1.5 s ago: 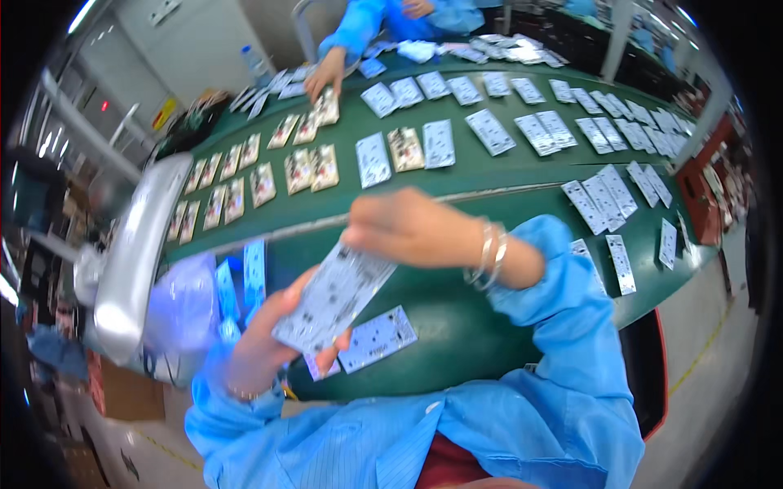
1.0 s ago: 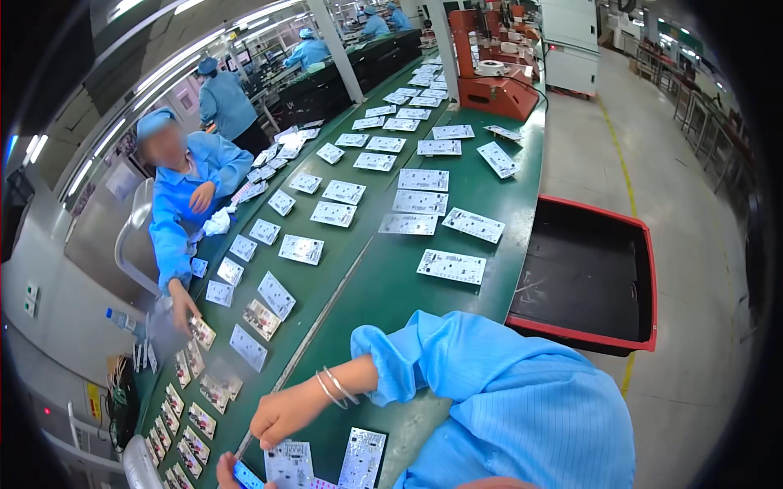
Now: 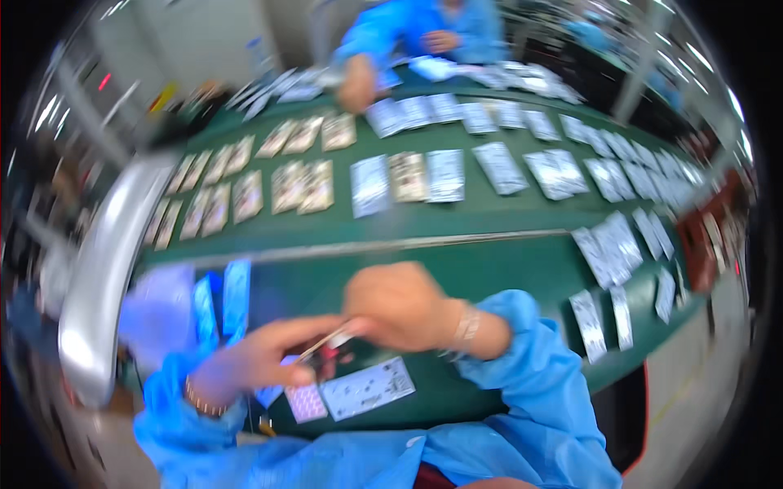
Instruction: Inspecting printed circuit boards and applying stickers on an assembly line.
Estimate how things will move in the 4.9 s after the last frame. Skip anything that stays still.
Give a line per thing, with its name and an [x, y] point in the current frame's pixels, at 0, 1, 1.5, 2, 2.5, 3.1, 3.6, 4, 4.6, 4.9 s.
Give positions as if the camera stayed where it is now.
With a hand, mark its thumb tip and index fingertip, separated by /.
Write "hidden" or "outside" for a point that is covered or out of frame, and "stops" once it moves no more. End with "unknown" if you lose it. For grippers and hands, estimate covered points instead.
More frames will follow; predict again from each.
white printed circuit board: [325, 341] [319, 386] [308, 389] [307, 366] [279, 354] [298, 356] [303, 364] [307, 338] [310, 318] [311, 313]
left hand: [304, 382]/[350, 326] [293, 372]/[336, 383] [287, 403]/[310, 383] [299, 397]/[290, 366] [271, 400]/[291, 327] [289, 398]/[314, 322] [294, 407]/[317, 334] [307, 380]/[308, 287] [308, 357]/[312, 274] [308, 352]/[314, 268]
right hand: [344, 334]/[353, 316] [353, 410]/[368, 378] [340, 404]/[352, 383] [345, 380]/[347, 371] [329, 364]/[335, 352] [341, 373]/[354, 344] [349, 388]/[356, 364] [344, 353]/[345, 322] [351, 324]/[351, 303] [350, 318]/[346, 297]

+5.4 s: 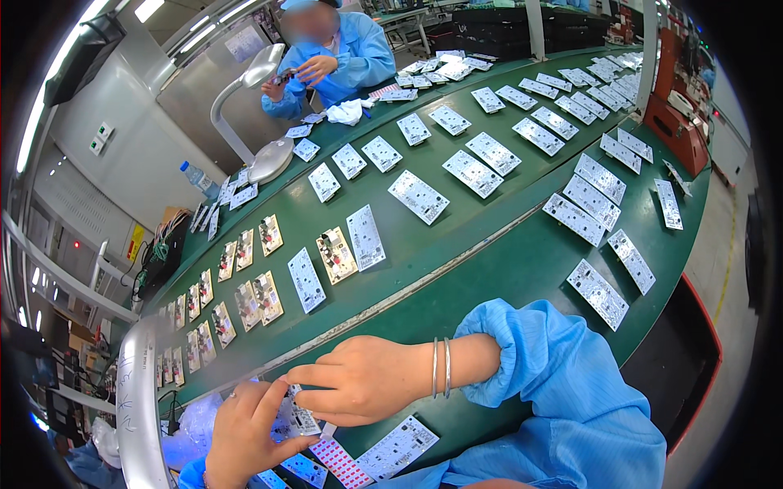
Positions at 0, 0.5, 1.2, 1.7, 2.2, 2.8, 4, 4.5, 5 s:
white printed circuit board: [294, 416] [296, 419] [305, 453] [298, 446] [301, 444] [264, 408] [284, 410] stops
left hand: [315, 441]/[283, 380] [318, 445]/[287, 385] [326, 477]/[311, 431] [302, 454]/[306, 429] [300, 479]/[295, 432] [278, 442]/[236, 413] [289, 440]/[258, 415] stops
right hand: [323, 408]/[315, 395] [326, 411]/[318, 398] [343, 434]/[326, 430] [329, 424]/[312, 419] [337, 415]/[316, 414] [283, 387]/[297, 386] [302, 386]/[313, 389] stops

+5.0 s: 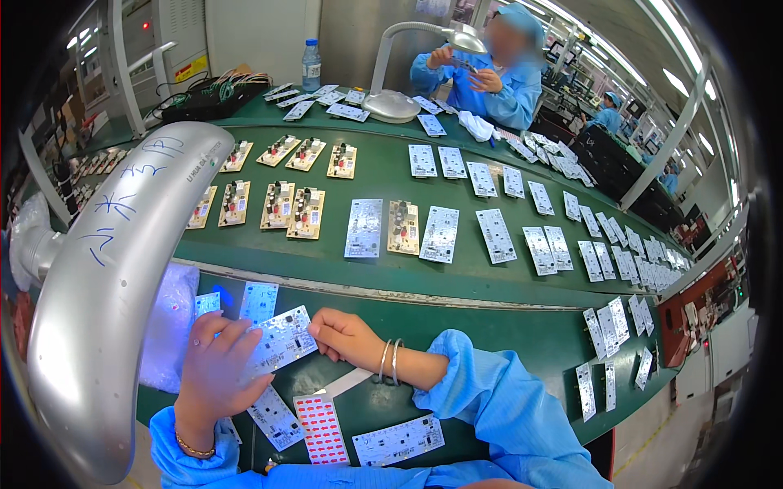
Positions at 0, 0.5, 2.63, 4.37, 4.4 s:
white printed circuit board: [276, 342] [273, 339] [359, 358] [486, 338] [486, 338]
white printed circuit board: [363, 227] [363, 227] [363, 227] [321, 215] [319, 216]
left hand: [262, 379]/[254, 336] [255, 377]/[246, 328] [270, 351]/[271, 297] [287, 239]/[293, 200] [284, 239]/[290, 202]
right hand: [311, 327]/[316, 338] [307, 328]/[308, 335] [411, 333]/[404, 344] [522, 357]/[510, 367] [522, 356]/[510, 366]

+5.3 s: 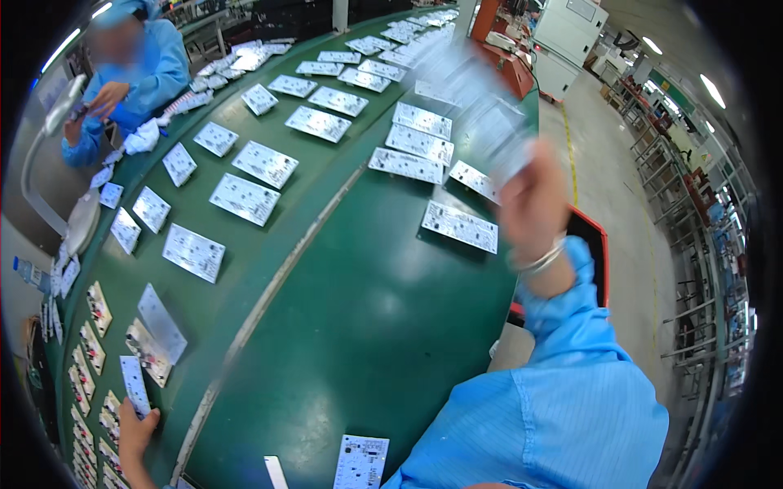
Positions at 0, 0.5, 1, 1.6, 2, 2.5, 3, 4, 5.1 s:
white printed circuit board: [480, 108] [698, 114] [670, 103] [672, 80] [442, 224] [401, 272] [466, 216] stops
white printed circuit board: [460, 226] [460, 226] [460, 226] [460, 226] [460, 226] [460, 226] [460, 226] [535, 159] [506, 144]
white printed circuit board: [135, 385] [132, 388] [132, 388] [131, 387] [131, 388] [131, 387] [131, 390] [127, 390] [134, 426]
left hand: [154, 417]/[129, 401] [146, 418]/[122, 398] [146, 418]/[124, 399] [146, 421]/[125, 399] [144, 419]/[122, 399] [147, 419]/[125, 399] [146, 422]/[121, 400] [141, 419]/[126, 406] [156, 463]/[108, 433]
right hand: [533, 149]/[519, 163] [664, 115]/[648, 113] [621, 77]/[622, 87] [621, 56]/[623, 76] [460, 274]/[466, 265] [456, 271]/[464, 278] [447, 296]/[448, 269] [547, 187]/[556, 181] [386, 217]/[363, 196]

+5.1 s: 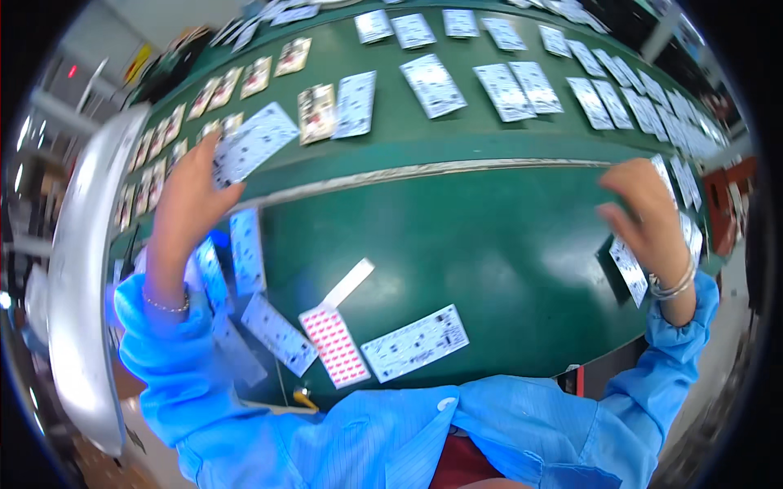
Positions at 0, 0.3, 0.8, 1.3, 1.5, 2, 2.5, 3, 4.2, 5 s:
white printed circuit board: [253, 144] [177, 226] [144, 253] [139, 261] [142, 261] [151, 241] [176, 240] [166, 231] [158, 248] [213, 142]
left hand: [227, 189]/[212, 135] [195, 252]/[149, 199] [191, 267]/[123, 255] [192, 287]/[119, 280] [187, 282]/[122, 268] [186, 266]/[134, 250] [146, 271]/[176, 241] [160, 284]/[157, 263] [138, 279]/[153, 245] [206, 160]/[214, 154]
right hand: [608, 208]/[610, 179] [280, 203]/[248, 132] [204, 236]/[163, 173] [194, 248]/[164, 187] [194, 235]/[158, 185] [201, 214]/[158, 172] [195, 184]/[194, 197] [184, 198]/[183, 211] [194, 182]/[191, 190] [300, 188]/[302, 186]

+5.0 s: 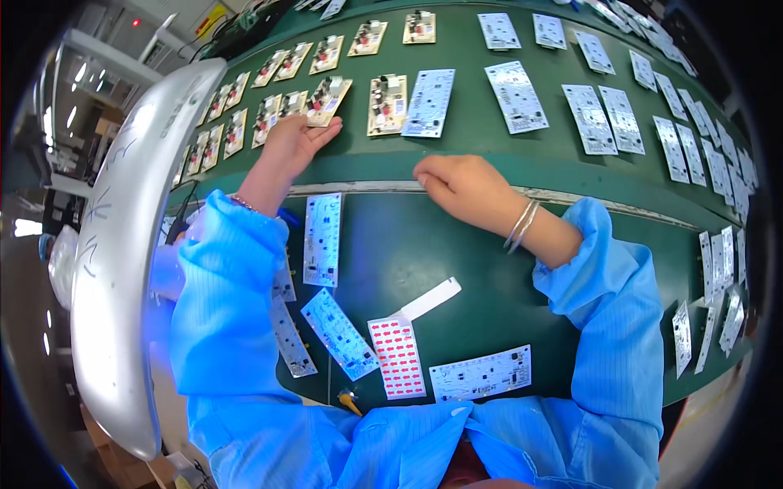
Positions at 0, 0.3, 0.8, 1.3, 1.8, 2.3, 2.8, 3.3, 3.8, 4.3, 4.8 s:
white printed circuit board: [428, 103] [428, 103] [448, 94] [297, 210] [275, 207] [252, 195] [262, 199] [268, 196] [275, 197] [275, 196] [256, 221]
left hand: [307, 119]/[315, 115] [337, 90]/[325, 91] [436, 118]/[429, 81] [279, 241]/[262, 178] [262, 243]/[231, 217] [241, 247]/[176, 239] [240, 254]/[174, 242] [231, 246]/[174, 239] [230, 244]/[187, 233] [225, 245]/[186, 233] [251, 255]/[188, 241]
right hand: [428, 179]/[427, 177] [426, 200]/[428, 193] [422, 209]/[422, 194] [329, 236]/[316, 173] [301, 232]/[268, 174] [275, 230]/[260, 157] [272, 238]/[260, 171] [266, 236]/[257, 174] [272, 233]/[262, 175] [274, 232]/[263, 173] [288, 248]/[267, 178]

